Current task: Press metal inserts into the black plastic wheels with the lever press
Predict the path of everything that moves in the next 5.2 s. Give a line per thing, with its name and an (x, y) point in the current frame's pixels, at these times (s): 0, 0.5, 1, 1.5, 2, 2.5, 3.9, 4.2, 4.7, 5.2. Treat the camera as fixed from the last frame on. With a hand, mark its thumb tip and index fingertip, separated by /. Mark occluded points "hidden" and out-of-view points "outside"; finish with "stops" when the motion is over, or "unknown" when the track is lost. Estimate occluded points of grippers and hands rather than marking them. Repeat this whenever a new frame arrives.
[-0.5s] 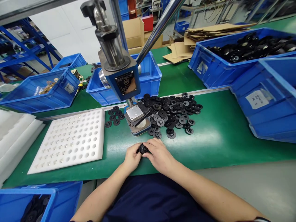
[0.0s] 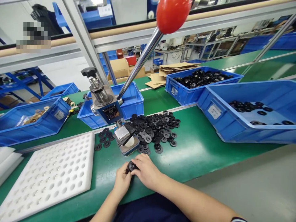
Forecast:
press lever with red knob: (148, 51) (148, 51) (148, 51) (148, 51) (159, 80) (171, 112) (149, 121) (148, 124) (153, 121) (146, 124)
black plastic wheel with insert: (132, 166) (125, 163) (114, 131) (118, 128) (119, 127) (120, 127) (117, 130) (117, 131) (120, 128) (117, 129)
left hand: (133, 168)/(135, 167) (126, 170)/(124, 166) (114, 128)/(110, 128) (121, 128)/(120, 126) (121, 128)/(121, 126) (124, 127)/(124, 125) (123, 128)/(120, 128) (121, 128)/(119, 129) (125, 127)/(120, 129) (124, 127)/(118, 129)
right hand: (131, 171)/(131, 164) (145, 161)/(143, 157) (148, 162)/(145, 160) (157, 127)/(153, 119) unknown

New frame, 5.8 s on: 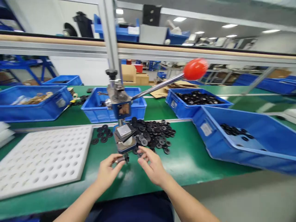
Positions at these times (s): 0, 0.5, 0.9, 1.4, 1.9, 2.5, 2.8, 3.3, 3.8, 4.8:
black plastic wheel with insert: (125, 158) (131, 165) (128, 166) (132, 167) (134, 166) (133, 166) stops
left hand: (123, 160)/(122, 157) (129, 167)/(133, 166) (128, 170)/(129, 166) (128, 168)/(131, 165) (130, 168)/(132, 166) (129, 168)/(132, 165) (132, 171)/(133, 166) (132, 169)/(132, 168) stops
right hand: (140, 158)/(141, 141) (131, 171)/(132, 164) (135, 170)/(136, 161) (133, 167)/(135, 166) (132, 168)/(132, 158) (129, 176)/(131, 159) (128, 176)/(130, 160) (126, 177)/(130, 160) (126, 176)/(130, 162) (129, 173)/(130, 163)

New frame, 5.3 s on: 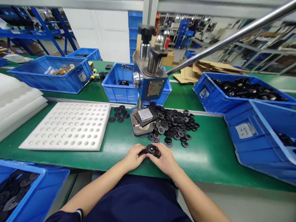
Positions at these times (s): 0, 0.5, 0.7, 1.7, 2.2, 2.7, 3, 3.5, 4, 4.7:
metal insert: hidden hidden hidden hidden (69, 129) (98, 133) (142, 142) (147, 147) (146, 146) (144, 147)
black plastic wheel: hidden hidden hidden hidden hidden (172, 128) (161, 141) (155, 145) (150, 144) (146, 146)
right hand: (148, 153)/(150, 146) (163, 81)/(166, 81) (159, 91)/(161, 89) (166, 134)/(168, 130) (163, 134)/(159, 131) (172, 130)/(168, 128) (159, 142)/(156, 138) (153, 144)/(151, 141) (154, 148)/(150, 140) (147, 157)/(146, 144)

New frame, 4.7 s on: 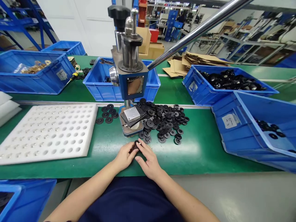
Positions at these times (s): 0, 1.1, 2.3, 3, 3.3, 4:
metal insert: (134, 147) (133, 143) (136, 149) (135, 149) (135, 147) (119, 152)
black plastic wheel: (136, 146) (133, 143) (136, 149) (135, 149) (135, 147) (120, 153)
left hand: (137, 149)/(138, 148) (136, 146)/(135, 147) (135, 151)/(139, 148) (135, 150)/(140, 148) (136, 149)/(138, 150) (122, 158)/(121, 158)
right hand: (138, 157)/(136, 144) (143, 157)/(143, 148) (135, 153)/(137, 144) (134, 151)/(136, 144) (134, 149)/(136, 142) (135, 127)/(136, 113)

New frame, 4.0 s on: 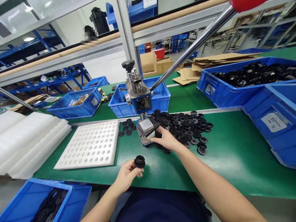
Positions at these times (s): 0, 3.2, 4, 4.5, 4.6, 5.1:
press lever with red knob: (201, 40) (195, 125) (193, 125) (189, 124) (185, 123) (184, 123)
metal insert: (139, 162) (146, 118) (146, 119) (145, 118) (145, 118) (143, 132)
black plastic wheel: (140, 162) (146, 120) (146, 121) (145, 121) (145, 121) (142, 121)
left hand: (142, 167)/(142, 168) (149, 121)/(147, 120) (150, 121)/(147, 120) (151, 121)/(145, 120) (151, 121)/(145, 121) (149, 119)/(143, 120)
right hand: (151, 137)/(150, 124) (212, 144)/(198, 139) (190, 136)/(187, 127) (188, 135)/(184, 131) (187, 135)/(184, 130) (185, 134)/(185, 129)

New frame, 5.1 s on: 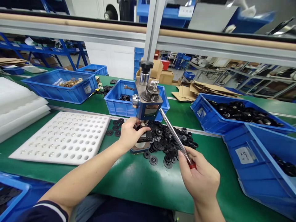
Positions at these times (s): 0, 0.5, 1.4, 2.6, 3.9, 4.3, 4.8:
press lever with red knob: (178, 139) (166, 94) stops
metal insert: (138, 139) (131, 157) (129, 162) (132, 162) stops
black plastic wheel: (139, 126) (137, 157) (129, 162) stops
left hand: (148, 126)/(141, 126) (135, 158)/(132, 156) (130, 164)/(130, 160) (130, 164)/(132, 160) stops
right hand: (182, 153)/(183, 148) (187, 161)/(180, 146) (131, 168)/(134, 165) (137, 162)/(134, 163) (136, 163)/(135, 165) (135, 165)/(136, 168) (138, 162)/(137, 166)

